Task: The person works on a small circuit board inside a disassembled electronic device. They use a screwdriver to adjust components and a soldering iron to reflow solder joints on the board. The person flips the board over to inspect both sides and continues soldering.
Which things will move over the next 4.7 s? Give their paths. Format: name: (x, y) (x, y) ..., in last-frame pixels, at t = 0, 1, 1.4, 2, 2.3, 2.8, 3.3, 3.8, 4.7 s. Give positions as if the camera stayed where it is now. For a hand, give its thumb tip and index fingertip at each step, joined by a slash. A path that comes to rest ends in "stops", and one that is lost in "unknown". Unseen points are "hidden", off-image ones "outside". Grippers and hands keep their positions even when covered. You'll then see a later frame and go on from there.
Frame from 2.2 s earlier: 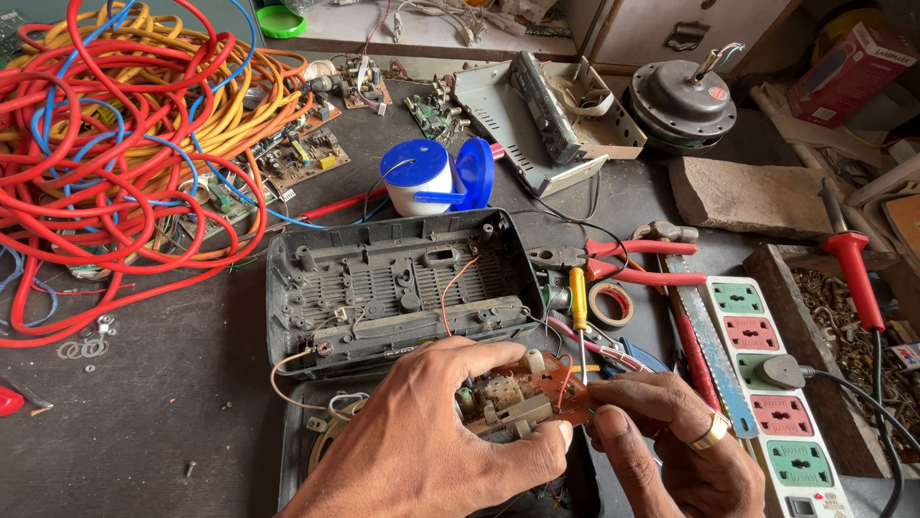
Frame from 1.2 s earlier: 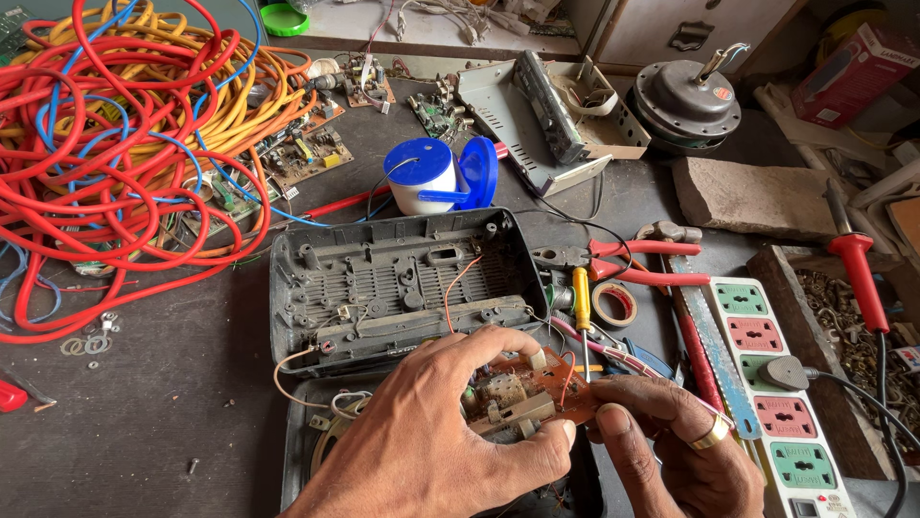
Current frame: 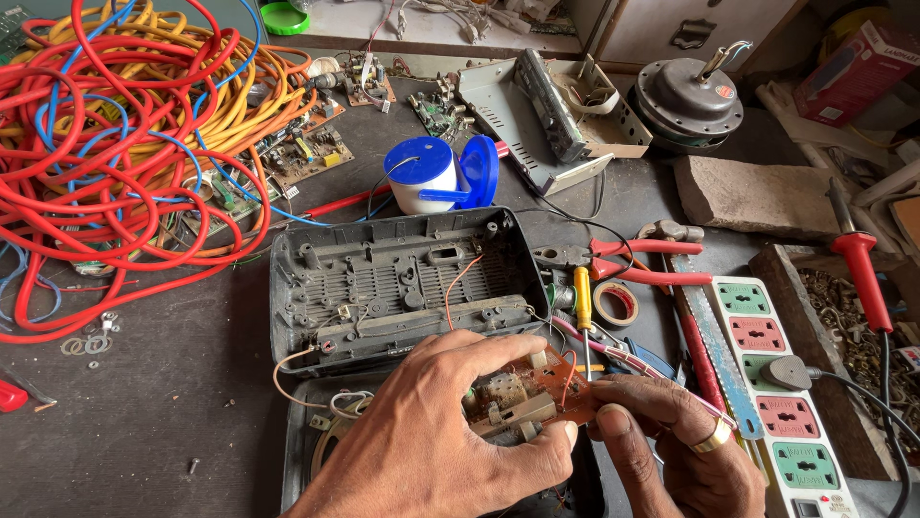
small brown circuit board: (529, 396) (529, 396) (528, 397) (529, 396) (528, 396) (528, 393) (534, 382) (492, 367) (481, 341)
left hand: (563, 448)/(528, 351) (560, 450)/(529, 351) (562, 448)/(523, 344) (564, 450)/(527, 346) (562, 448)/(523, 343) (561, 444)/(522, 344) (559, 427)/(532, 348) (505, 331)/(545, 328) (508, 350)/(527, 326)
right hand: (610, 417)/(605, 386) (609, 418)/(604, 387) (609, 417)/(605, 389) (607, 417)/(604, 389) (609, 417)/(605, 386) (609, 415)/(606, 383) (620, 401)/(605, 359) (512, 421)/(557, 314) (587, 336)/(558, 323)

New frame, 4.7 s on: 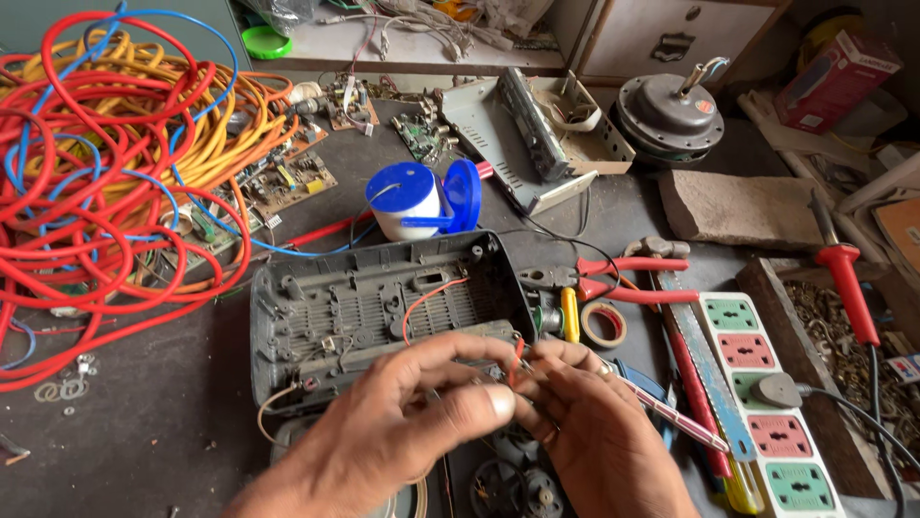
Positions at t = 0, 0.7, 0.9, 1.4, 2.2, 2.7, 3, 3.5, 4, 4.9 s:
small brown circuit board: (467, 383) (497, 408) (464, 402) (457, 395) (446, 387) (448, 386) stops
left hand: (490, 404)/(513, 367) (504, 427)/(509, 365) (461, 383)/(493, 362) (453, 346)/(521, 344) (428, 336)/(466, 363) (432, 334)/(476, 360) (421, 326)/(468, 351) (424, 330)/(468, 361) (416, 341)/(458, 336) (445, 354)/(456, 341)
right hand: (577, 370)/(547, 357) (581, 370)/(552, 352) (562, 373)/(535, 361) (555, 366)/(529, 361) (541, 363)/(518, 361) (538, 360)/(518, 354) (530, 359)/(507, 344) (524, 359)/(510, 345) stops

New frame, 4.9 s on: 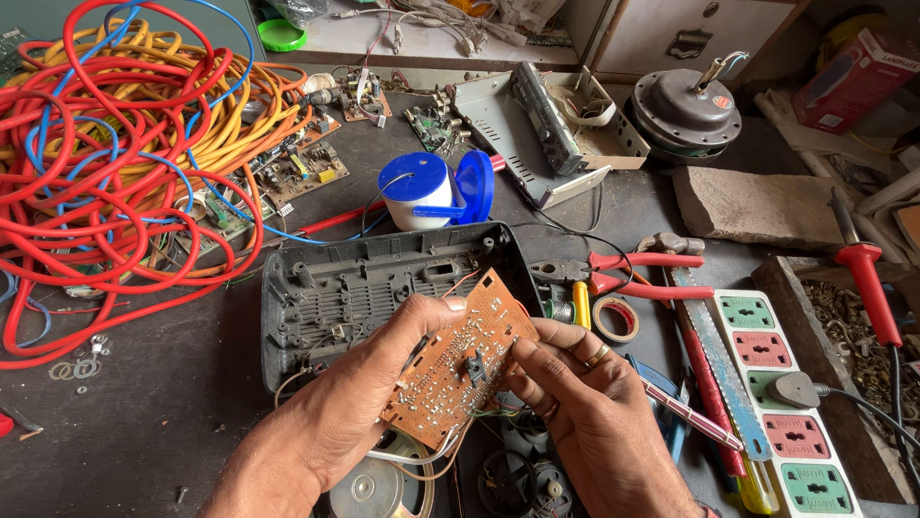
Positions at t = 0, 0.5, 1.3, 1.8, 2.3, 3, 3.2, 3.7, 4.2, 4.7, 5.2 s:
left hand: (453, 336)/(464, 325) (457, 332)/(467, 323) (457, 318)/(476, 316) (452, 307)/(487, 336) (449, 301)/(488, 343) (427, 269)/(504, 328) (435, 273)/(492, 335) (450, 280)/(493, 335) (457, 311)/(497, 332) (458, 299)/(493, 333) (449, 295)/(486, 331)
right hand: (538, 347)/(524, 333) (536, 343)/(520, 330) (531, 344)/(518, 330) (538, 345)/(523, 336) (535, 346)/(524, 335) (536, 354)/(522, 340) (539, 362)/(525, 348) (535, 361)/(523, 350) (528, 364)/(517, 353) (534, 365)/(521, 356) (550, 359)/(534, 348)

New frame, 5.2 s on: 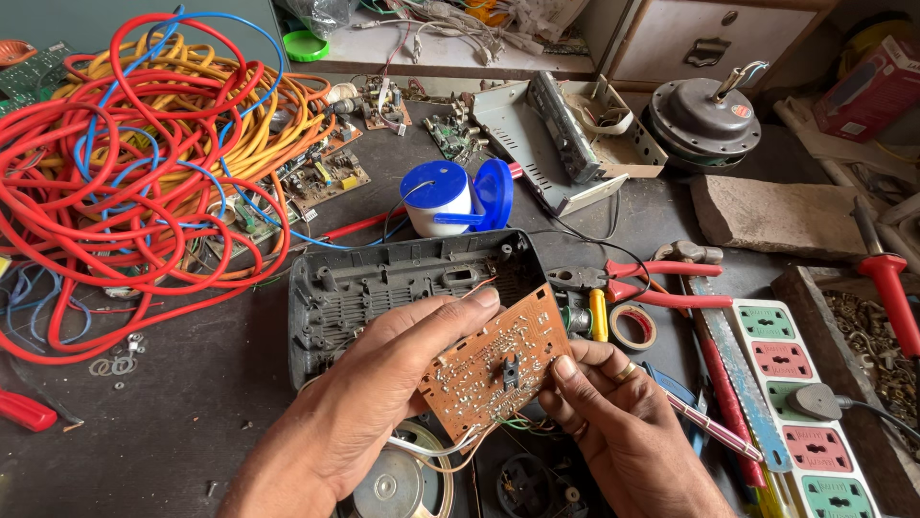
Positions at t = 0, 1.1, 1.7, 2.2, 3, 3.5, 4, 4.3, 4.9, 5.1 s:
left hand: (475, 303)/(509, 339) (481, 320)/(503, 322) stops

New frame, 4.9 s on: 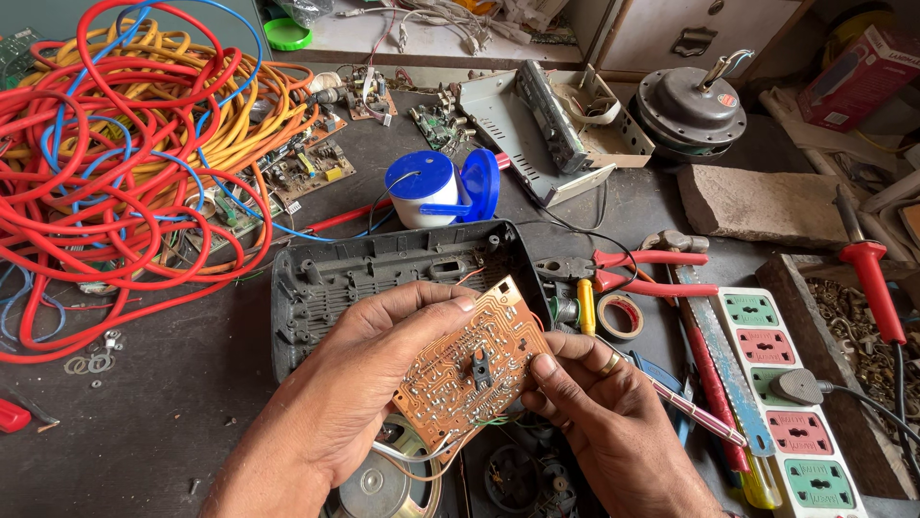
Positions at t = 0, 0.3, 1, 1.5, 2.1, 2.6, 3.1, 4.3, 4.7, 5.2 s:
left hand: (457, 309)/(479, 313) (454, 306)/(477, 310) (453, 304)/(476, 307) (455, 304)/(477, 302) (456, 309)/(478, 308) (465, 313)/(487, 314) (466, 313)/(487, 316) (488, 303)/(511, 332) (485, 312)/(514, 338) (478, 341)/(478, 335)
right hand: (545, 364)/(525, 352) (549, 364)/(530, 351) (554, 364)/(529, 351) (595, 368)/(583, 356) (597, 371)/(570, 357) (565, 376)/(534, 359) (562, 375)/(534, 354) stops

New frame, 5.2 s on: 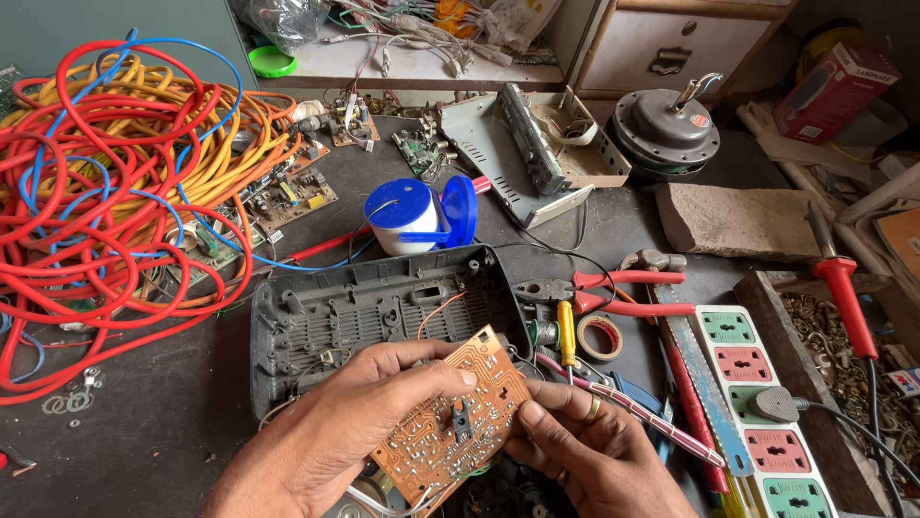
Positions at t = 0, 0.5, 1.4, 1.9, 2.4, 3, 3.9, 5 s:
left hand: (454, 378)/(458, 368) (454, 373)/(451, 360) (459, 368)/(465, 357) (471, 391)/(465, 367) (476, 388)/(473, 373) (472, 388)/(467, 365) (474, 394)/(473, 366) (480, 387)/(482, 365)
right hand: (538, 410)/(513, 389) (536, 401)/(514, 393) (540, 411)/(511, 397) (540, 415)/(518, 402) (537, 415)/(516, 402) (605, 426)/(602, 413) (535, 409)/(527, 394) (550, 407)/(528, 397)

